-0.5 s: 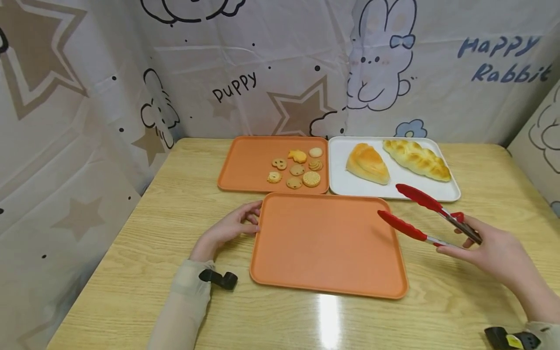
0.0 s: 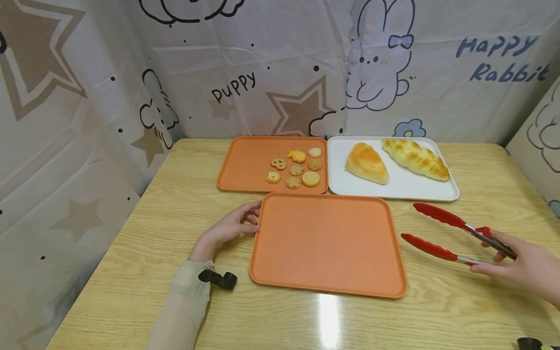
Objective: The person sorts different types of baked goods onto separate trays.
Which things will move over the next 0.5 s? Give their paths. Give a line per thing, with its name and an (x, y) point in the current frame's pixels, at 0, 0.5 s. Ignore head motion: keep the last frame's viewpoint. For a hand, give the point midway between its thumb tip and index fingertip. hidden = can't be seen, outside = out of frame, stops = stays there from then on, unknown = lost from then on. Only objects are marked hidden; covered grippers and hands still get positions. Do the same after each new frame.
red-tipped metal tongs: (457, 237) (475, 250)
right hand: (470, 251) (495, 259)

